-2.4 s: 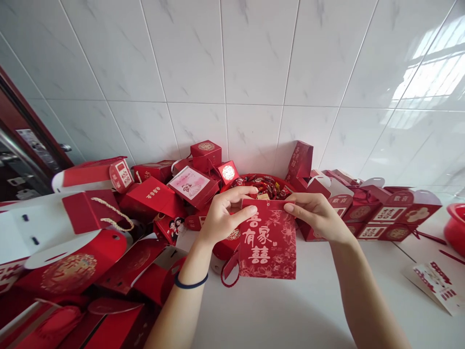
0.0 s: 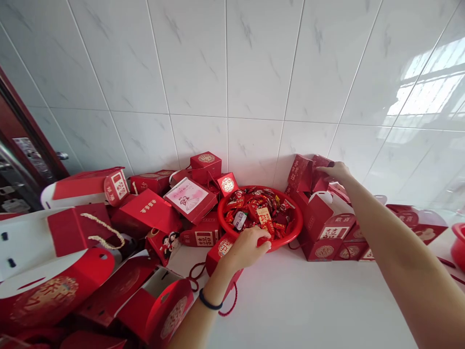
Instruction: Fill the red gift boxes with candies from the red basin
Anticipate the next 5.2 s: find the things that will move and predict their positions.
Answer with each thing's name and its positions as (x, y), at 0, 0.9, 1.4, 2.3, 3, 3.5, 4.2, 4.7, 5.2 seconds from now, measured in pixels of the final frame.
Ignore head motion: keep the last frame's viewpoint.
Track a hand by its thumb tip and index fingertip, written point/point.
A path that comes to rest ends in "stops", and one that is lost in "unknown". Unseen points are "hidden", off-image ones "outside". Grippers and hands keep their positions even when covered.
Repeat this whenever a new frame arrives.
red gift box with pink wedding picture: (190, 198) (190, 198) (190, 198) (190, 198) (190, 198) (190, 198) (193, 197) (278, 282) (278, 330)
left hand: (267, 242)/(274, 242) (268, 242)/(274, 241) (268, 242)/(274, 241) (267, 243)/(273, 244) (268, 242)/(274, 243) (251, 220)/(255, 213) (203, 202)/(199, 202) (265, 312)/(254, 272) (272, 309)/(255, 269)

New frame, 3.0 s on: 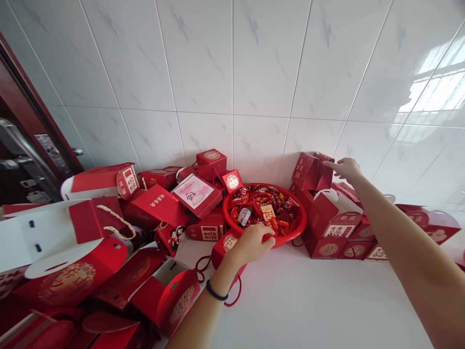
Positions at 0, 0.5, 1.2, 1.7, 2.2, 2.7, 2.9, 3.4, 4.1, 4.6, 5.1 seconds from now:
red gift box with pink wedding picture: (196, 194) (196, 194) (199, 193) (281, 275) (280, 319) (287, 320) (288, 320) (284, 317) (280, 311) (277, 308) (264, 296)
left hand: (272, 238)/(278, 239) (255, 216)/(260, 209) (208, 198)/(205, 198) (268, 304)/(258, 266) (275, 301)/(259, 263) (273, 267)/(267, 279) (276, 270)/(271, 274) (248, 274)/(257, 270) (257, 285)/(257, 292) (257, 283)/(257, 289) (231, 267)/(235, 259)
right hand: (322, 163)/(332, 165) (313, 218)/(308, 214) (291, 289)/(287, 288) (321, 276)/(304, 256) (316, 285)/(303, 281) (313, 291)/(300, 293) (313, 288)/(298, 289) (314, 284)/(297, 285) (304, 287)/(294, 277) (293, 300)/(288, 280) (271, 301)/(271, 283)

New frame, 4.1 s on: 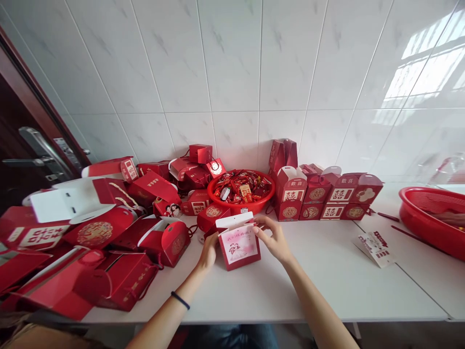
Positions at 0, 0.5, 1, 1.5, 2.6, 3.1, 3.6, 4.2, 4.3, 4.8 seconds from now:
red gift box with pink wedding picture: (239, 244) (239, 244) (231, 239) (231, 235) stops
left hand: (225, 232)/(228, 239) (226, 232)/(229, 239) (206, 221)/(212, 219) (211, 228)/(211, 218) (222, 187)/(223, 186) (221, 177)/(220, 180) (221, 179)/(219, 180) stops
right hand: (253, 226)/(251, 225) (247, 236)/(249, 229) (236, 242)/(240, 236) (249, 209)/(245, 205) (225, 166)/(228, 172) (240, 200)/(236, 191) (232, 207)/(232, 197) (234, 204)/(234, 201) (233, 205)/(228, 202) (231, 205)/(226, 201)

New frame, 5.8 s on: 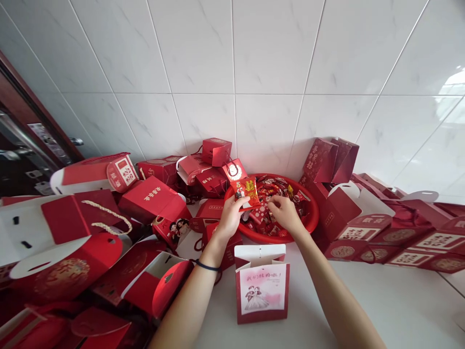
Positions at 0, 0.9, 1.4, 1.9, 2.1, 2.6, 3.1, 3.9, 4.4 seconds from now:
red candy packet with wedding couple and gold lettering: (246, 192) (249, 193) (246, 189) (247, 188) (237, 184) (238, 186) (238, 186) (243, 186) (246, 186)
red candy packet with white pattern: hidden (268, 193) (261, 198) (256, 198) (246, 193) (246, 195) (246, 195) (251, 198) (254, 200)
left hand: (251, 197)/(245, 200) (252, 197)/(244, 181) (261, 197)/(257, 210) (262, 198)/(262, 197) (248, 189)/(247, 190) (246, 189)/(246, 190) (245, 190)/(247, 192) (248, 192)/(250, 195) (250, 194)/(251, 201)
right hand: (268, 204)/(269, 210) (268, 199)/(271, 183) (265, 205)/(267, 188) (264, 206)/(265, 199) (266, 207)/(262, 206) (262, 219)/(255, 222) (287, 198)/(282, 191) (273, 209)/(273, 210) (281, 227)/(278, 226)

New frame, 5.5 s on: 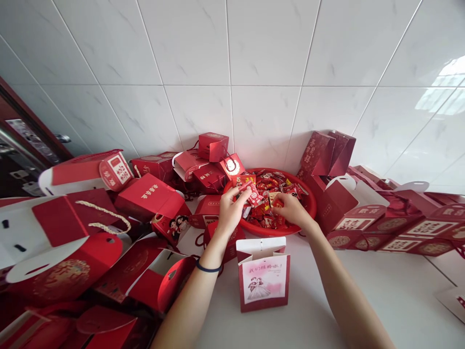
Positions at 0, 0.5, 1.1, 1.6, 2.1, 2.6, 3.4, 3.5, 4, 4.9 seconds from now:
red gift box with pink wedding picture: (264, 279) (264, 279) (264, 279) (264, 279) (267, 287) (265, 282) (266, 259) stops
red candy packet with wedding couple and gold lettering: (245, 182) (246, 183) (235, 188) (238, 187) (238, 188) (239, 189) (242, 188) (242, 188) (246, 190) (252, 208)
red candy packet with white pattern: (253, 196) (252, 195) (224, 209) (236, 204) (234, 205) (234, 206) (240, 206) (240, 206) (244, 205) (275, 198)
small red wrapped candy: hidden (279, 194) (283, 231) (281, 216) (278, 256) (282, 253) (292, 227) (289, 228) (291, 220) hidden
left hand: (252, 190)/(252, 193) (251, 189)/(253, 193) (220, 200)/(221, 201) (239, 199)/(236, 210) (236, 200)/(232, 210) (237, 200)/(235, 208) (241, 201)/(235, 213) (241, 201)/(235, 212) (249, 202)/(248, 212) (276, 214)/(266, 227)
right hand: (273, 209)/(274, 206) (270, 196)/(278, 196) (269, 241)/(264, 238) (279, 218)/(266, 212) (270, 263)/(269, 271) (272, 258)/(268, 269) (274, 227)/(271, 235) (270, 227)/(269, 239) (268, 218)/(266, 217) (275, 209)/(276, 197)

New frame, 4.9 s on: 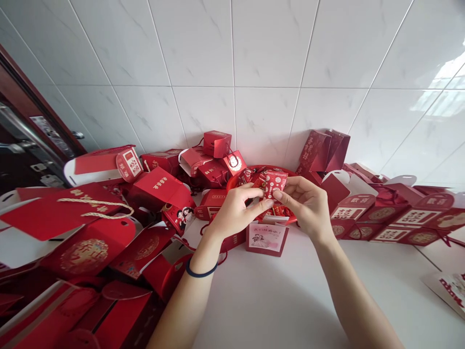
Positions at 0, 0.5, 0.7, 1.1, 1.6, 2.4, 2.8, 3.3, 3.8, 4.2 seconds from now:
red candy packet with wedding couple and gold lettering: (254, 194) (254, 184) (254, 182) (255, 179) (245, 185) hidden hidden (263, 185) (278, 182) (280, 189)
red candy packet with white pattern: (275, 185) (280, 191) (277, 201) (273, 192) (284, 195) (270, 215) hidden hidden hidden hidden
left hand: (275, 199)/(267, 211) (270, 191)/(271, 199) (269, 188)/(270, 198) (274, 196)/(272, 193) (247, 202)/(248, 192) (264, 207)/(255, 218) (262, 208)/(255, 218) (257, 191)/(259, 163) (267, 191)/(257, 162) (261, 216)/(264, 218)
right hand: (275, 192)/(276, 184) (281, 192)/(278, 188) (287, 193)/(271, 195) (275, 196)/(276, 186) (282, 192)/(284, 187) (273, 210)/(266, 209) (271, 214)/(262, 217) (274, 195)/(275, 190) (284, 188)/(284, 187) (288, 192)/(289, 189)

